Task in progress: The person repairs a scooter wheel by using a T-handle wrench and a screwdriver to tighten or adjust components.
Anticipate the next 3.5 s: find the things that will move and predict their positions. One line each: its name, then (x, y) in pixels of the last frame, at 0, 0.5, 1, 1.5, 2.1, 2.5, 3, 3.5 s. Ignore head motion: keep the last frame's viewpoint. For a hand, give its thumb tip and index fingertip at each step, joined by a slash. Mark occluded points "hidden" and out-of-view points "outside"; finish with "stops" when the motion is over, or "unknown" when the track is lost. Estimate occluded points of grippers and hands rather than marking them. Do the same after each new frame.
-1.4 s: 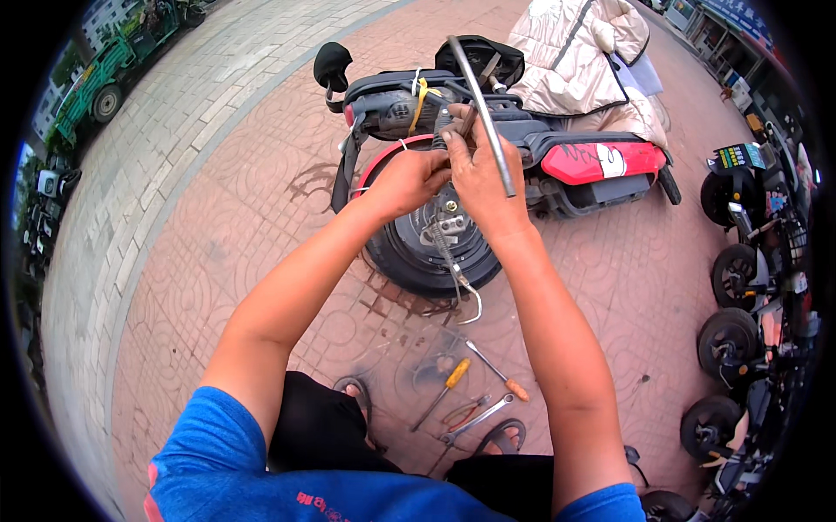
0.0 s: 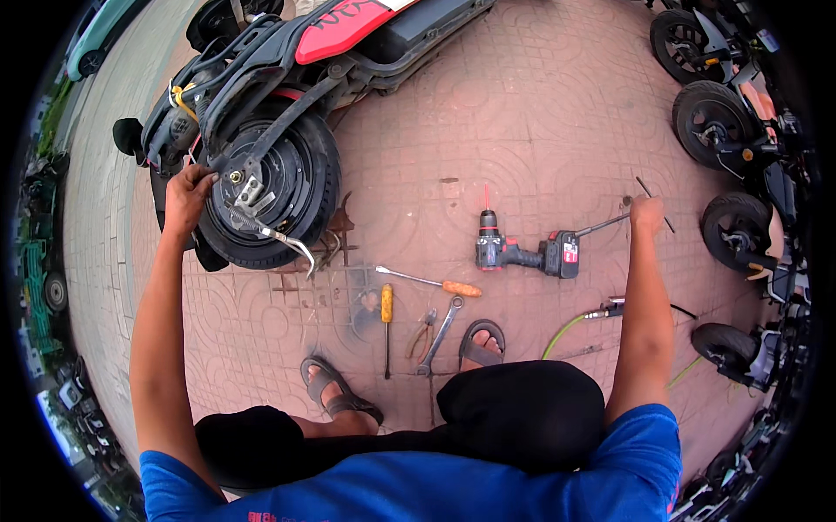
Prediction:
silver combination wrench: (440, 335) (440, 335) (441, 346) (409, 358) (414, 224) (259, 243) (230, 239) (236, 242)
left hand: (214, 176)/(211, 179) (208, 176)/(209, 181) (199, 172)/(194, 169) (553, 229)/(546, 213) (374, 275)/(372, 253) (266, 230)/(271, 243) (237, 216)/(237, 221) (241, 216)/(246, 233)
right hand: (644, 196)/(650, 197) (448, 306)/(443, 299) (450, 328)/(450, 324) (438, 362)/(422, 353) (440, 257)/(436, 245) (264, 251)/(266, 255) (233, 232)/(229, 234) (245, 235)/(238, 243)

